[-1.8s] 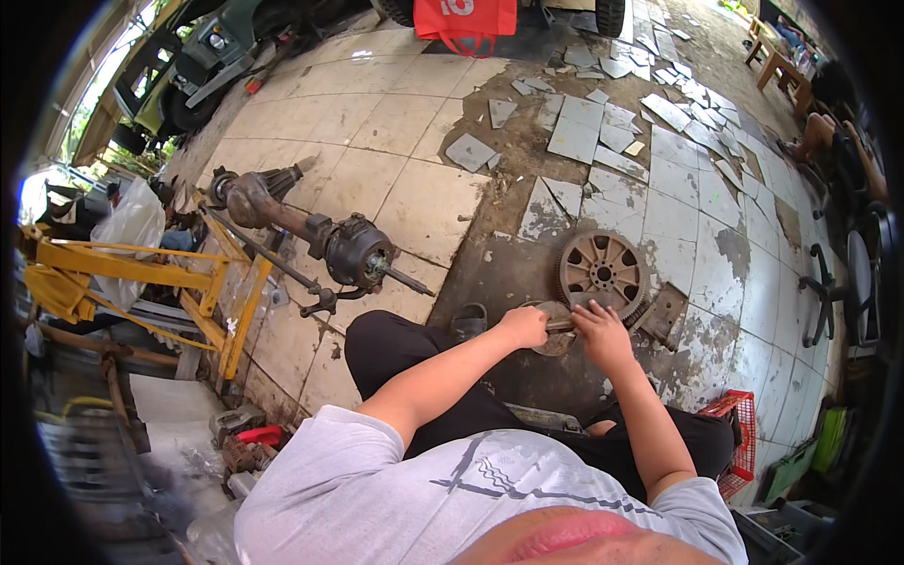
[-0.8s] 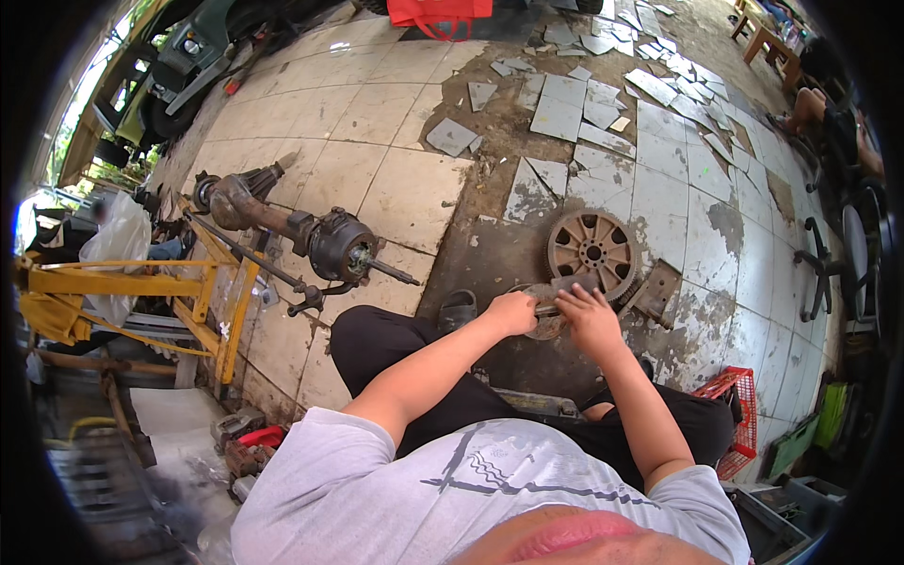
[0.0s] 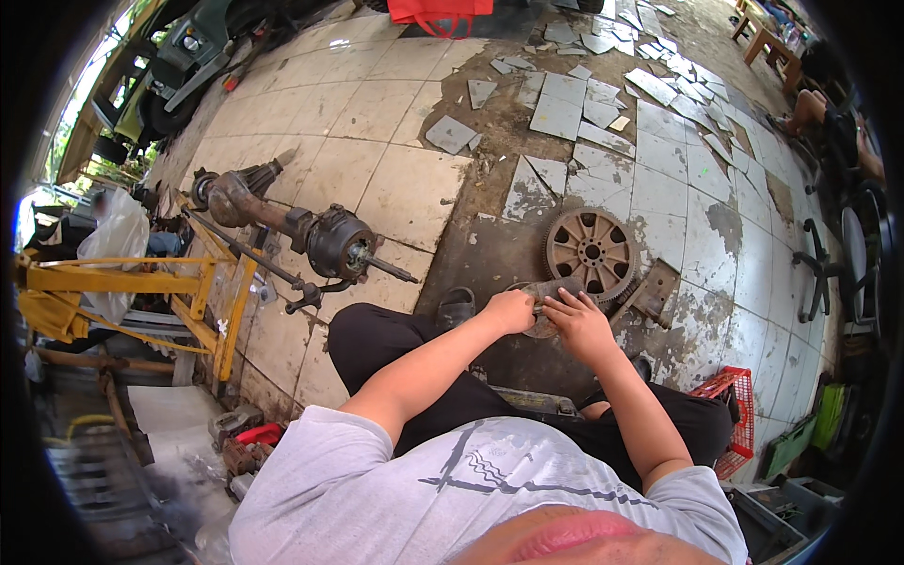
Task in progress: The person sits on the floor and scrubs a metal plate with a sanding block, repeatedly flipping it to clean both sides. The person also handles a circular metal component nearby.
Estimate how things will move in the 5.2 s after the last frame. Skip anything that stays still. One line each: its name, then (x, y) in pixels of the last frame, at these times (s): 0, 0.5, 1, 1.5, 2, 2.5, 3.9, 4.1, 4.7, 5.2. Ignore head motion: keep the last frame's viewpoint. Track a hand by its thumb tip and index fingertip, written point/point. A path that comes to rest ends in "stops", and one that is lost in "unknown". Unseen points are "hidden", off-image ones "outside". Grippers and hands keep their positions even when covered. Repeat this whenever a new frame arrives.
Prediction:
grey sandpaper sheet: (555, 291) (555, 290) (583, 280) (564, 283) (556, 291) (575, 282) (561, 291) (578, 278) (578, 281) (561, 286)
right hand: (555, 325)/(547, 309) (560, 323)/(549, 307) (576, 311)/(567, 292) (565, 318)/(553, 301) (559, 327)/(546, 311) (571, 316)/(563, 299) (567, 316)/(560, 301) (573, 309)/(568, 295) (569, 316)/(561, 300) (568, 317)/(559, 301)

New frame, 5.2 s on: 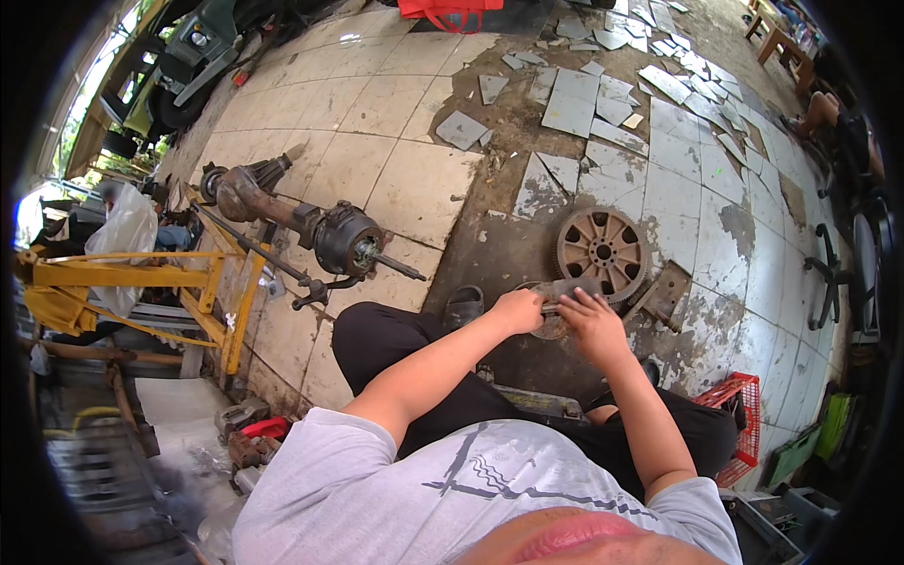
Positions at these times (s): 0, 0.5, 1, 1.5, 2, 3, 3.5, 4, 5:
grey sandpaper sheet: (571, 288) (566, 293) (595, 284) (575, 286) (562, 295) (593, 284) (579, 288) (567, 293) (590, 285)

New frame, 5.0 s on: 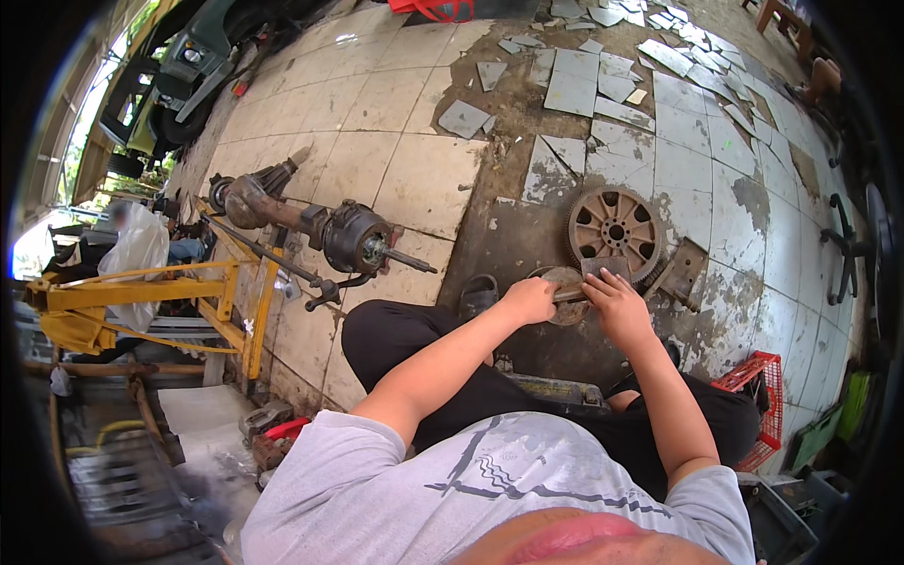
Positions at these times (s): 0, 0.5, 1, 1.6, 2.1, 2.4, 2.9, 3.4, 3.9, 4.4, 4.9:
grey sandpaper sheet: (600, 267) (584, 275) (579, 278) (580, 274) (575, 279) (573, 279) (598, 268) (601, 270) (590, 293) (577, 280) (587, 281)
right hand: (590, 310)/(578, 293) (588, 309)/(579, 289) (592, 310)/(579, 292) (594, 309)/(579, 291) (588, 312)/(575, 297) (585, 316)/(572, 298) (597, 309)/(585, 288) (601, 309)/(589, 288) (605, 328)/(585, 311) (583, 307)/(572, 289) (602, 307)/(585, 287)

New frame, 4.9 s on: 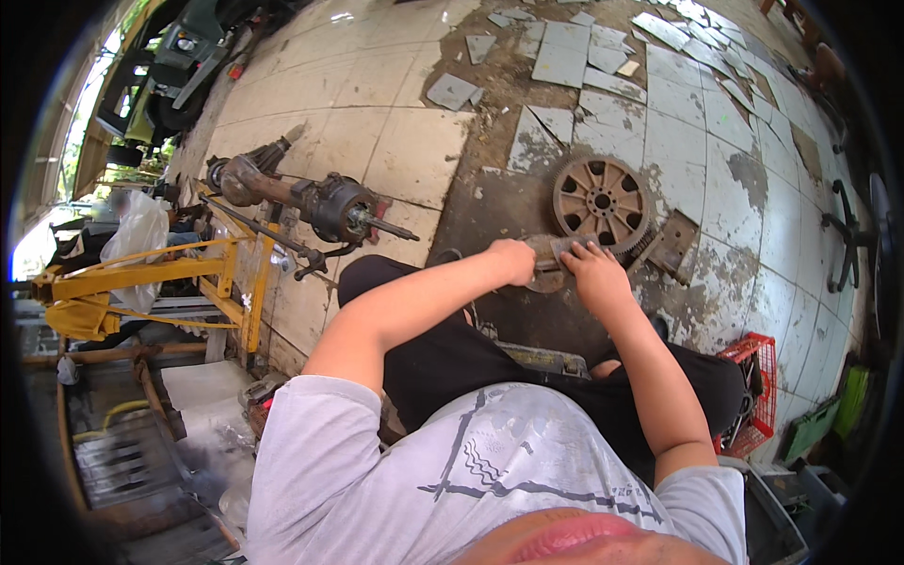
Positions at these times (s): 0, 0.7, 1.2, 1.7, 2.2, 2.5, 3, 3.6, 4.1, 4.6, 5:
grey sandpaper sheet: (568, 247) (580, 233) (587, 235) (558, 239) (570, 239) (568, 244) (577, 235) (573, 239) (575, 236) (559, 241) (585, 238)
right hand: (583, 274)/(566, 254) (583, 269)/(568, 246) (596, 265)/(583, 242) (575, 267)/(559, 249) (578, 275)/(562, 255) (577, 276)/(561, 253) (583, 271)/(568, 248) (582, 272)/(567, 251) (585, 269)/(569, 248) (578, 271)/(562, 248) (582, 270)/(574, 247)

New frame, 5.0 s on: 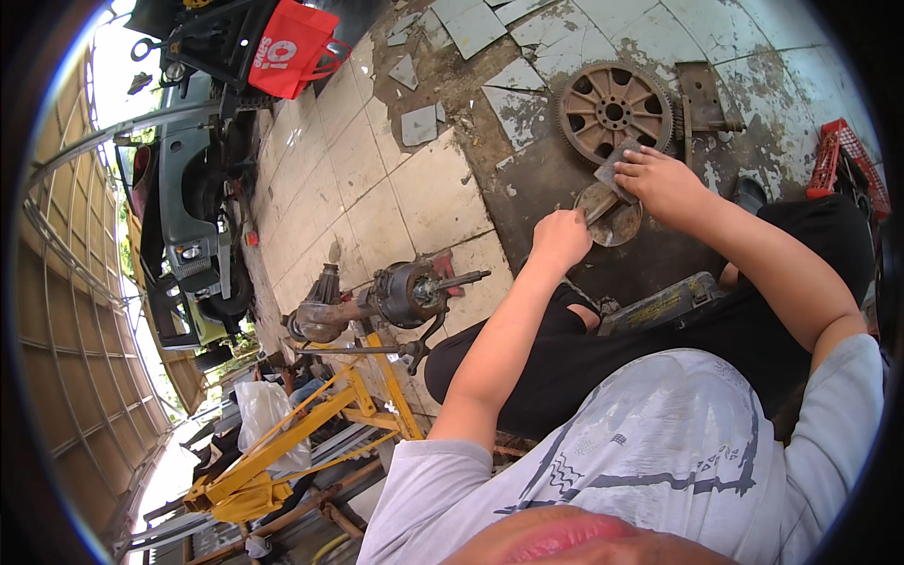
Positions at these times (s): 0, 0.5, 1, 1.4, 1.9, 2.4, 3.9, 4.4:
right hand: (639, 198)/(616, 183) (634, 200)/(612, 184) (639, 204)/(614, 191) (633, 213)/(609, 204) (632, 216)/(608, 197) (637, 206)/(612, 186) (646, 207)/(616, 197) (648, 203)/(620, 190)

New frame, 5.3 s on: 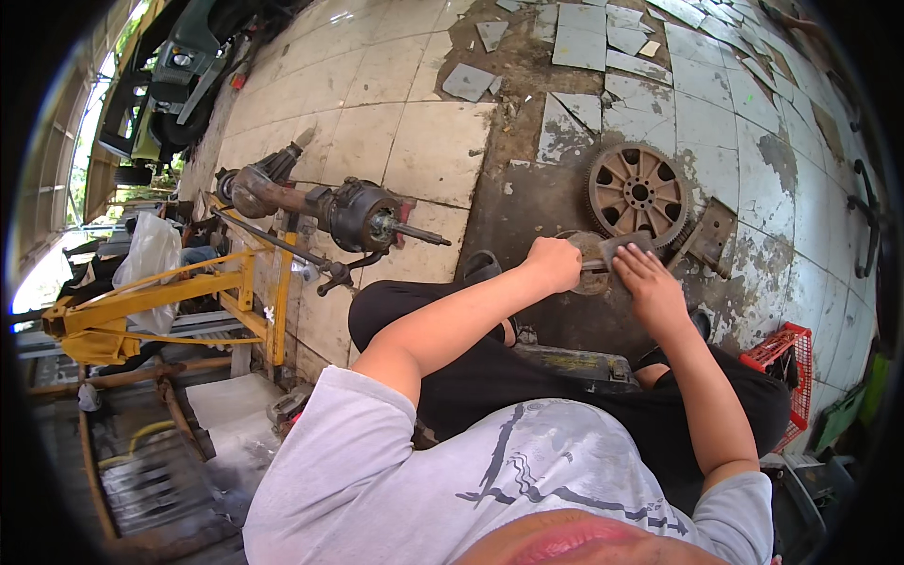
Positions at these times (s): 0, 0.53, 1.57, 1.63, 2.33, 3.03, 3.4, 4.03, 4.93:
grey sandpaper sheet: (623, 251) (606, 261) (633, 250) (630, 246) (601, 260) (629, 245) (648, 236) (610, 275) (628, 258)
left hand: (569, 275)/(564, 271) (567, 278)/(563, 275) (570, 277)/(566, 275) (571, 278)/(566, 275) (568, 276)/(562, 272) (569, 275)/(563, 269) (567, 276)/(565, 271) (577, 289)/(575, 274) (583, 290)/(577, 280)
right hand: (634, 287)/(617, 263) (627, 289)/(608, 267) (648, 280)/(634, 253) (642, 282)/(626, 256) (632, 288)/(616, 262) (640, 276)/(631, 251) (653, 270)/(643, 246) (644, 303)/(619, 278) (628, 296)/(617, 271)

